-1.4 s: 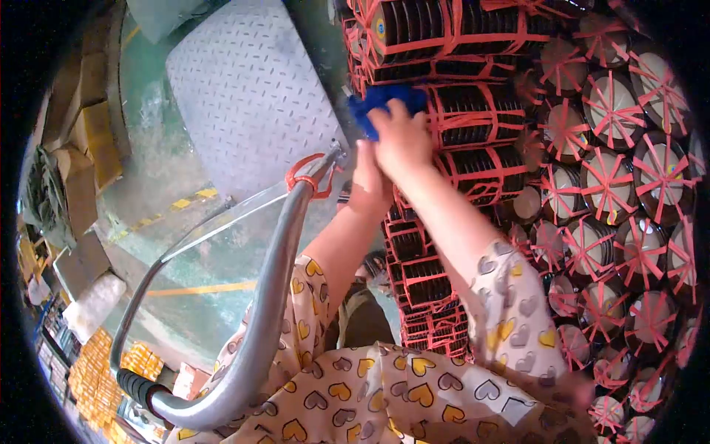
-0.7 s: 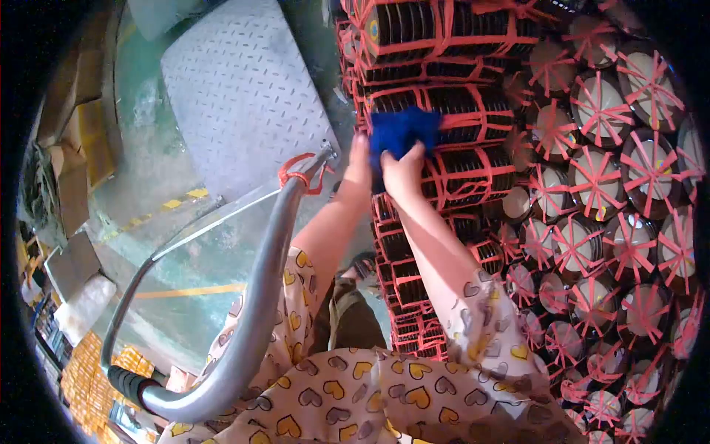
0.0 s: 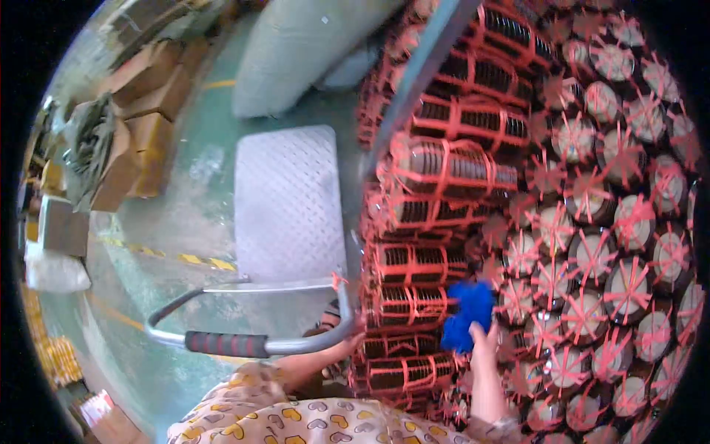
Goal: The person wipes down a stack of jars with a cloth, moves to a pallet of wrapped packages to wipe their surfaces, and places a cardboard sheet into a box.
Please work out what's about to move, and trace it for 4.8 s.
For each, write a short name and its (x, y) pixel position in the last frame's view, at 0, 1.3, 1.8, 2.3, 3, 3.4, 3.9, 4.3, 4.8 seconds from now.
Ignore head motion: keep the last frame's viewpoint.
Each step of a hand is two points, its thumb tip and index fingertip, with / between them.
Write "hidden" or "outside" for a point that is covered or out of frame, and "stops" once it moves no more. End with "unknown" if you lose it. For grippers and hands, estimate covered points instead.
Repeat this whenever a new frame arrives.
blue cloth: (467, 314) outside (150, 407) (95, 340) (63, 248) (93, 213) (116, 115) (128, 75) (141, 45)
left hand: (364, 336)/(365, 323) (179, 418)/(179, 410) (161, 415)/(164, 412) (113, 356)/(114, 350) (80, 292)/(83, 291) (80, 244)/(85, 243) (87, 184)/(92, 185) (95, 180)/(98, 185) (102, 129)/(106, 133)
right hand: (474, 326)/(486, 311) outside (151, 413)/(150, 397) (85, 326)/(92, 324) (57, 242)/(69, 233) (88, 194)/(101, 197) (113, 103)/(126, 103) (131, 60)/(140, 63) (144, 32)/(151, 35)

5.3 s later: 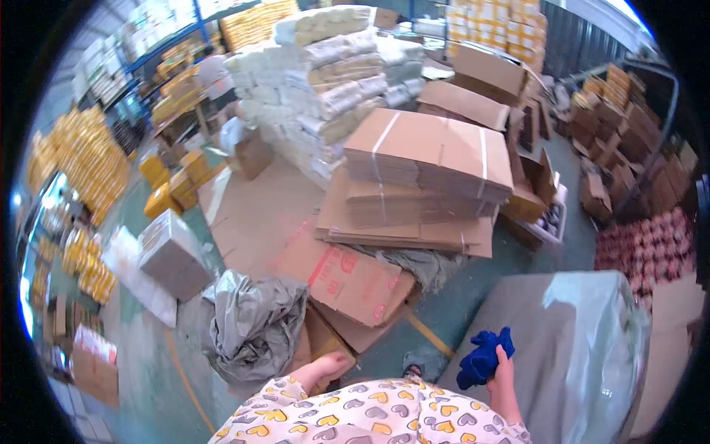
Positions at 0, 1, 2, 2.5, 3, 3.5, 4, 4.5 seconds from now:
blue cloth: (484, 357) (389, 346) outside (173, 407) (107, 351) (103, 320) (108, 251) (140, 198)
left hand: (347, 364)/(344, 358) (305, 411)/(304, 410) outside outside (121, 385)/(131, 381) (101, 316)/(109, 310) (98, 254)/(102, 247) (134, 218)/(133, 206)
right hand: (498, 347)/(496, 341) (389, 335)/(389, 330) outside/(208, 443) (167, 408)/(173, 399) (106, 346)/(109, 342) (102, 329)/(97, 313) (117, 251)/(120, 255) (146, 193)/(145, 196)

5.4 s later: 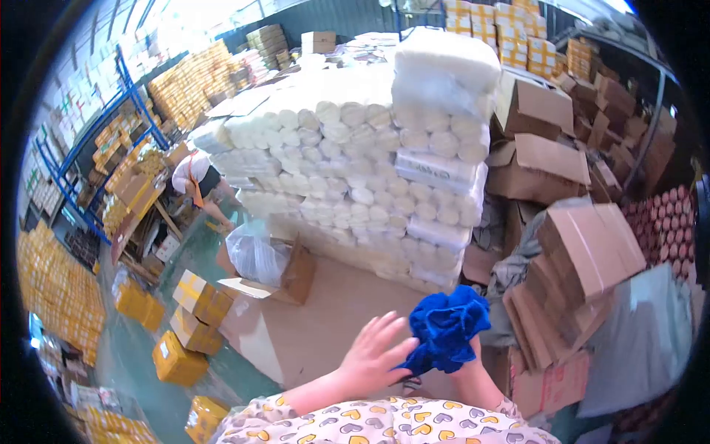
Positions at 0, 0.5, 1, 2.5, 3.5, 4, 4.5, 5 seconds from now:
blue cloth: (447, 327) (516, 163) (438, 41) (479, 35) (420, 49) (502, 101) (428, 63) (497, 115)
left hand: (403, 371)/(415, 347) (345, 314)/(347, 320) (366, 242)/(367, 238) (431, 97)/(431, 82) (424, 101)/(428, 87) (405, 95)/(404, 84) (371, 93)/(382, 90) (372, 87)/(377, 85)
right hand: (467, 310)/(438, 303) (540, 158)/(524, 146) (444, 40)/(443, 28) (478, 36)/(479, 21) (440, 49)/(416, 41) (510, 112)/(504, 93) (433, 75)/(416, 54) (503, 127)/(493, 106)

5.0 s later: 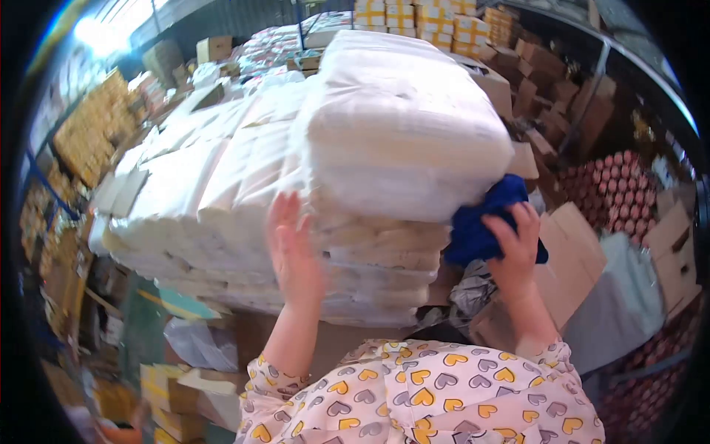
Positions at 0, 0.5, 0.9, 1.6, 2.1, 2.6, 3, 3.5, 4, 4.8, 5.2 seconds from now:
blue cloth: (491, 225) (532, 196) (491, 149) (475, 140) (459, 68) (420, 81) (422, 12) (345, 35) (450, 68) (450, 203) (438, 175)
left hand: (275, 226)/(281, 195) (474, 190)/(451, 139) (484, 168)/(448, 125) (478, 172)/(450, 131) (476, 174)/(449, 133) unknown
right hand: (497, 241)/(488, 216) (539, 203)/(541, 181) (486, 169)/(501, 136) (474, 165)/(484, 134) (464, 83)/(469, 61) (424, 77)/(424, 70) (429, 14)/outside (358, 33)/(346, 30) (453, 65)/(443, 56) (457, 218)/(458, 191) (446, 184)/(447, 161)

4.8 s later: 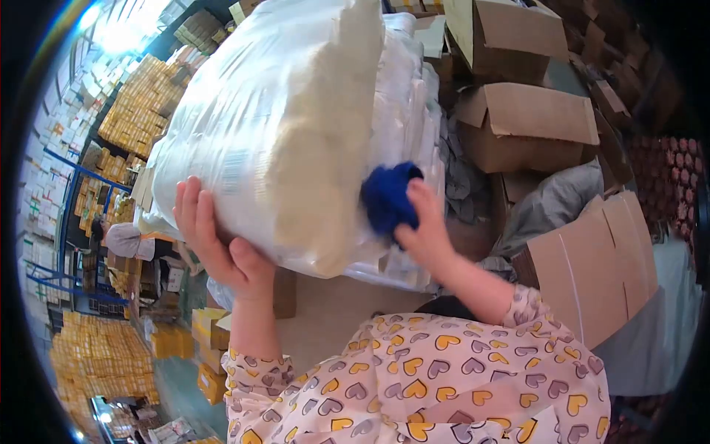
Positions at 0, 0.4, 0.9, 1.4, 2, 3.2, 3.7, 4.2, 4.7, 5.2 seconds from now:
blue cloth: (390, 200) (388, 157) (393, 238) (375, 308) (237, 365) (240, 292) (146, 232) (201, 173) (211, 156) (177, 177)
left hand: (233, 240)/(201, 188) (233, 238)/(199, 187) (240, 229)/(212, 188) (318, 348)/(299, 321) (226, 387)/(240, 362) (249, 308)/(237, 283) (161, 251)/(147, 241) (203, 181)/(199, 159) (214, 172)/(216, 147) (181, 191)/(173, 172)
right hand: (402, 219)/(406, 183) (404, 167)/(404, 136) (397, 237)/(404, 206) (387, 304)/(380, 279) (237, 368)/(230, 342) (235, 327)/(231, 294) (194, 234)/(183, 218) (213, 221)/(202, 203) (216, 223)/(204, 212) (215, 225)/(200, 215)

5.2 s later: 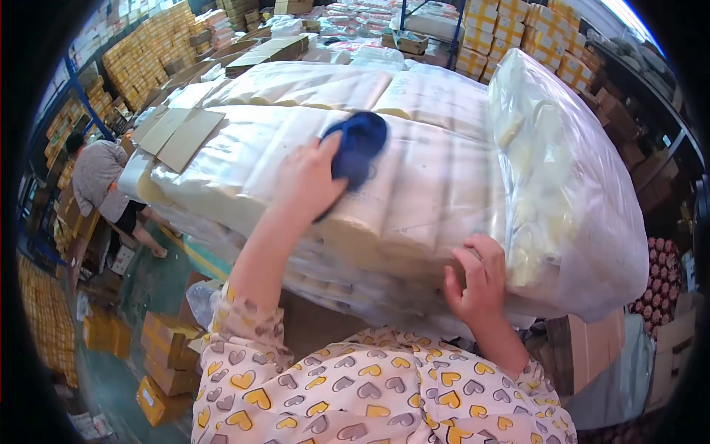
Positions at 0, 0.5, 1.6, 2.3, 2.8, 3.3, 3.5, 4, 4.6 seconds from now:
blue cloth: (353, 153) (416, 210) (358, 129) (391, 79) (457, 83) (368, 97) (335, 101) (314, 126) (252, 127)
left hand: (346, 180)/(348, 141) (434, 243)/(456, 207) (350, 236)/(341, 201) (338, 225)/(340, 202) (333, 223)/(339, 204) (341, 235)/(339, 207) (331, 242)/(325, 214) (275, 254)/(253, 232) (274, 228)/(247, 208)
right hand: (453, 268)/(460, 251) (448, 275)/(469, 243) (353, 142)/(358, 109) (396, 83)/(395, 64) (449, 82)/(452, 66) (362, 87)/(359, 80) (323, 80)/(323, 74) (304, 139)/(311, 111) (256, 125)/(250, 105)

